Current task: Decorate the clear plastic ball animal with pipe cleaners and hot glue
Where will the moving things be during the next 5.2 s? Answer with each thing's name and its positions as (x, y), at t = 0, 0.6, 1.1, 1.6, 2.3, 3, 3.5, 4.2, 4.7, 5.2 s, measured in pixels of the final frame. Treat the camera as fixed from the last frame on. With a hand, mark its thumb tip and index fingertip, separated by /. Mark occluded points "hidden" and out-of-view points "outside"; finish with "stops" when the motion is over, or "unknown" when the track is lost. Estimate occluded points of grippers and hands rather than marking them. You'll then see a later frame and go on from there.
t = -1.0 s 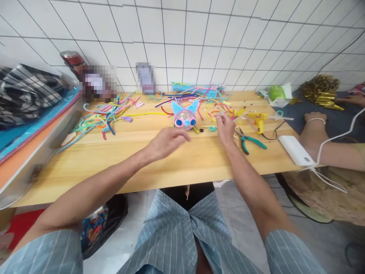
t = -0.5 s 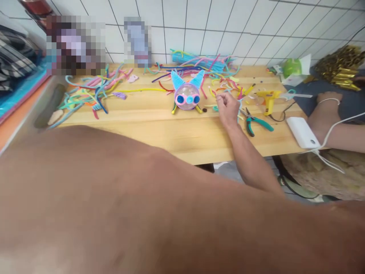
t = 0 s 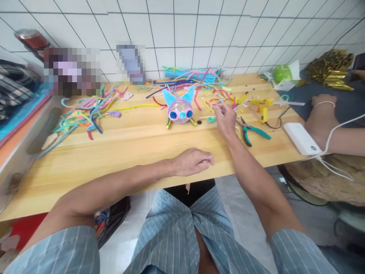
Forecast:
short red pipe cleaner: (158, 103) (158, 103) (158, 103) (158, 103) (158, 103) (158, 103) (158, 103) (156, 91) (169, 109) (181, 126)
left hand: (208, 163)/(213, 170) (206, 163)/(212, 165) (208, 163)/(214, 165) (208, 163)/(215, 164) (160, 107)/(165, 101) (178, 120)/(176, 108) (176, 120)/(174, 107) (155, 91)/(154, 94) (171, 98)/(167, 106) (178, 124)/(176, 129)
right hand: (214, 105)/(213, 110) (198, 102)/(199, 103) (211, 91)/(208, 94) (214, 91)/(214, 93) (202, 112)/(203, 106) (186, 120)/(187, 111) (187, 124)/(187, 107) (197, 117)/(198, 105) (184, 120)/(182, 108) (188, 131)/(187, 135)

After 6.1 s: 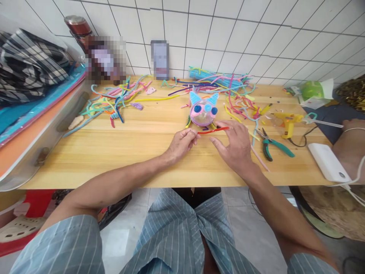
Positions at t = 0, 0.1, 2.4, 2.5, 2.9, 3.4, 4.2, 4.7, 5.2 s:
short red pipe cleaner: (213, 131) (208, 131) (192, 114) (190, 114) (198, 112) (211, 112) (223, 111) stops
right hand: (211, 136)/(212, 125) (219, 132)/(215, 123) (209, 120)/(209, 119) (209, 120)/(209, 120) (211, 119)/(212, 117) (217, 118)/(217, 119) (213, 117)/(215, 117) stops

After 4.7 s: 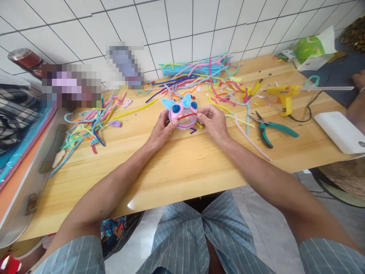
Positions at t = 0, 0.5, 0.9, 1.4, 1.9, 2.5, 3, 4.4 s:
short red pipe cleaner: (187, 115) (187, 115) (187, 115) (186, 113) (187, 115) (185, 117) (185, 117) (179, 134)
left hand: (178, 121)/(176, 109) (177, 120)/(175, 109) (176, 118)/(176, 110) (174, 117)/(174, 110) (177, 120)/(175, 110) (176, 120)/(179, 109) (177, 121)/(180, 108) (199, 138)/(197, 141)
right hand: (196, 115)/(198, 114) (194, 113)/(199, 113) (201, 111)/(203, 111) (195, 115)/(200, 109) (192, 115)/(200, 111) (192, 116)/(199, 111) (193, 116)/(199, 112) (205, 138)/(200, 142)

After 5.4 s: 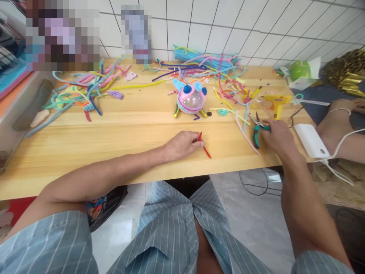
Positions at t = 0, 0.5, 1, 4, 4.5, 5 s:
short red pipe cleaner: (204, 147) (214, 151) (210, 145) (213, 135) (212, 137) (220, 123)
yellow hot glue gun: (278, 102) (278, 102) (280, 102) (236, 108) stops
teal-handled pliers: (259, 129) (257, 127) (252, 132) stops
left hand: (202, 144)/(199, 147) (210, 166)/(218, 150) (206, 172)/(210, 149) (203, 143)/(207, 141) (211, 155)/(214, 138) (206, 142)/(205, 144)
right hand: (263, 129)/(261, 121) (258, 128)/(255, 127) (268, 112)/(275, 115) (230, 118)/(225, 122) stops

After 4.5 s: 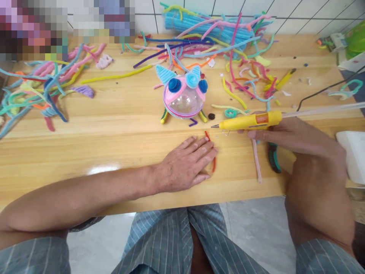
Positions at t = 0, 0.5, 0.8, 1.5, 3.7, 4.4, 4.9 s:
short red pipe cleaner: (213, 151) (227, 131) (227, 131) (215, 137) (207, 141) (213, 142) (215, 142)
yellow hot glue gun: (252, 121) (256, 119) (262, 118) (259, 118) (248, 134) (241, 139) (238, 142)
left hand: (210, 174)/(216, 150) (204, 160)/(204, 158) (207, 165)/(212, 154) (214, 163)/(220, 151) (191, 147)/(189, 152) (192, 155)/(201, 151) (191, 155)/(200, 152)
right hand: (240, 134)/(232, 131) (240, 132)/(232, 126) (246, 132)/(236, 125) (244, 131)/(234, 125) (240, 142)/(235, 140) unknown

